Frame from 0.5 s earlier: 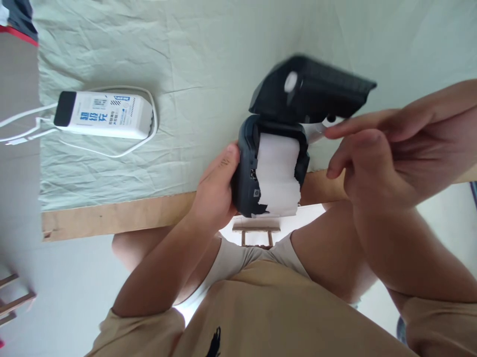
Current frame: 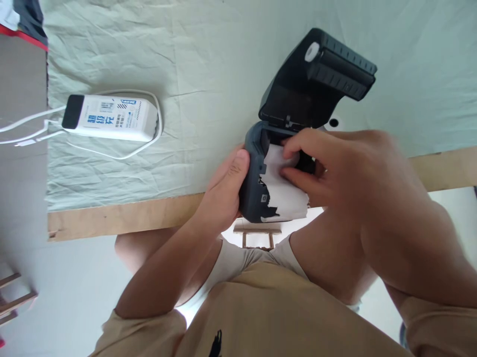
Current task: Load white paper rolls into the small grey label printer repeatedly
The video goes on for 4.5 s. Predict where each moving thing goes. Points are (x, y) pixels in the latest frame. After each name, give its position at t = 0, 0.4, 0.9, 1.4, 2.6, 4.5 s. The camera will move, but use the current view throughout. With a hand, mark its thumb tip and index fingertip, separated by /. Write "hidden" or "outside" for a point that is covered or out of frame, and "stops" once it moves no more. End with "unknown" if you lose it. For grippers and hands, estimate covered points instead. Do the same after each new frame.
thin white paper roll with wide black core: (281, 164) (334, 139) (401, 107) (372, 106) stops
white paper roll with narrow core: (332, 123) (332, 123) (332, 123) (332, 123) hidden (277, 200)
left hand: (248, 144)/(264, 155) (247, 141)/(261, 151) (241, 143)/(261, 154) (242, 143)/(260, 155) (272, 151)/(273, 152) (277, 196)/(259, 142)

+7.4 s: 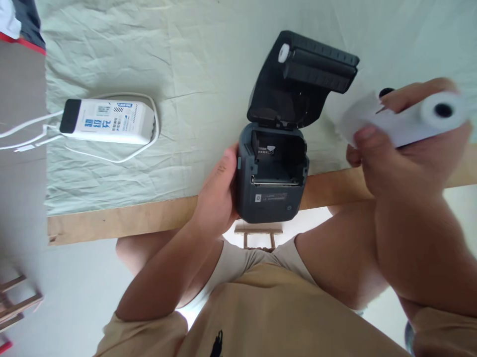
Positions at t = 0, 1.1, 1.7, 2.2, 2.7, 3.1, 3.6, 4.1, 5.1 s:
thin white paper roll with wide black core: (384, 94) (374, 103) (379, 106) (384, 109) (343, 131) (281, 162) (276, 172) (278, 184) (282, 202)
left hand: (236, 139)/(263, 143) (246, 147)/(262, 145) (246, 146)/(264, 144) (247, 143)/(264, 143) (272, 152)/(267, 142) (270, 152)/(265, 146) (279, 190)/(261, 149) (280, 202)/(257, 139) (276, 178)/(264, 152)

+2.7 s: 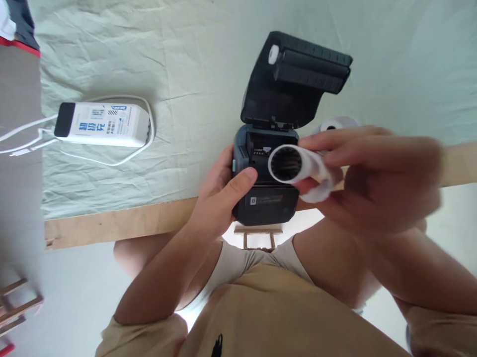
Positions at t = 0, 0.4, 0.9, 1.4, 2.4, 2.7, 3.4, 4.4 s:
thin white paper roll with wide black core: (341, 130) (273, 165) (272, 174) (273, 186) (278, 205) (277, 205) (277, 204) (273, 182)
left hand: (266, 154)/(262, 143) (265, 154)/(261, 147) (275, 192)/(257, 150) (277, 204)/(253, 140) (271, 180)/(260, 153) (269, 179)/(259, 149) (269, 179)/(258, 151) (236, 148)/(248, 168)

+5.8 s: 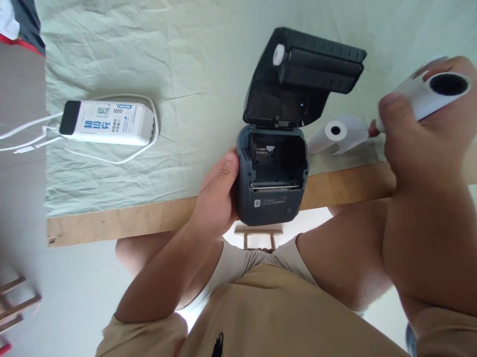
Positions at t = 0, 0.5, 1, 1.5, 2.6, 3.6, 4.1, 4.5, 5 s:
thin white paper roll with wide black core: (426, 96) (380, 96) stops
white paper roll with narrow core: (327, 136) (327, 136) (348, 120) (283, 157) (277, 173) (282, 200) (281, 200) (278, 179) (281, 165)
left hand: (239, 145)/(260, 151) (241, 143)/(261, 152) (238, 138)/(259, 157) (272, 154)/(269, 148) (280, 188)/(257, 145) (263, 170)/(261, 146) (243, 150)/(249, 161) (245, 147)/(254, 154) (269, 166)/(270, 152)
right hand: (364, 100)/(391, 99) (362, 126)/(382, 77) (320, 139)/(350, 108) (286, 160)/(289, 166) unknown

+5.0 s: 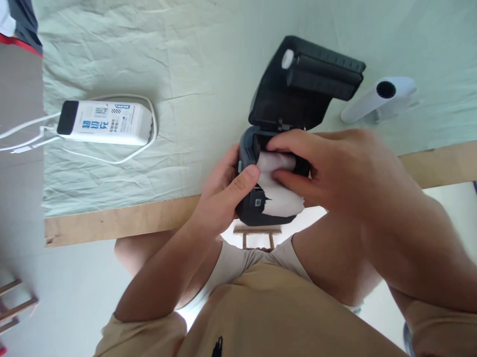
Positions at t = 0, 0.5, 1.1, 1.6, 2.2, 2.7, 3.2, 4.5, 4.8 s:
small grey label printer: (271, 176) (268, 175) (273, 176) (272, 173) (268, 165) (269, 169) (266, 174) (263, 178) (262, 178)
thin white paper roll with wide black core: (371, 100) (371, 100) (371, 100) (371, 100) (371, 100) (371, 100) (371, 100) (285, 166) (270, 166)
white paper roll with narrow core: (277, 165) (379, 127) (323, 142) (323, 144) (318, 138) (319, 128) stops
left hand: (266, 165)/(267, 151) (259, 160)/(263, 149) (256, 150)/(271, 153) (246, 144)/(275, 158) (256, 127)/(268, 122) (244, 165)/(265, 141) (245, 161)/(262, 143) (249, 161)/(259, 146) (243, 163)/(261, 146)
right hand: (277, 169)/(268, 158) (324, 132)/(337, 123) (300, 155)/(309, 132) (303, 155)/(306, 142) (306, 156)/(308, 146) (302, 153)/(309, 128) (370, 119)/(412, 52) (278, 174)/(274, 167) (283, 166)/(277, 183)

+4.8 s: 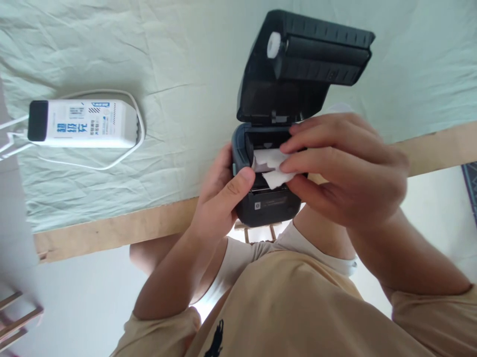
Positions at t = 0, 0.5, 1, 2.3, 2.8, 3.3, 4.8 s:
thin white paper roll with wide black core: (274, 163) (277, 175) (279, 197) (280, 192) (276, 167) hidden (387, 104)
white paper roll with narrow core: (335, 109) (335, 109) (335, 109) (335, 109) (335, 109) (335, 109) (322, 171)
left hand: (246, 161)/(263, 141) (278, 189)/(259, 151) (273, 191)/(257, 148) (236, 146)/(253, 162) (260, 153)/(267, 148) (253, 149)/(269, 152) (258, 150)/(266, 149)
right hand: (288, 162)/(283, 181) (284, 222)/(283, 220) (341, 173)/(330, 147) (310, 174)/(358, 181) (278, 159)/(280, 159) unknown

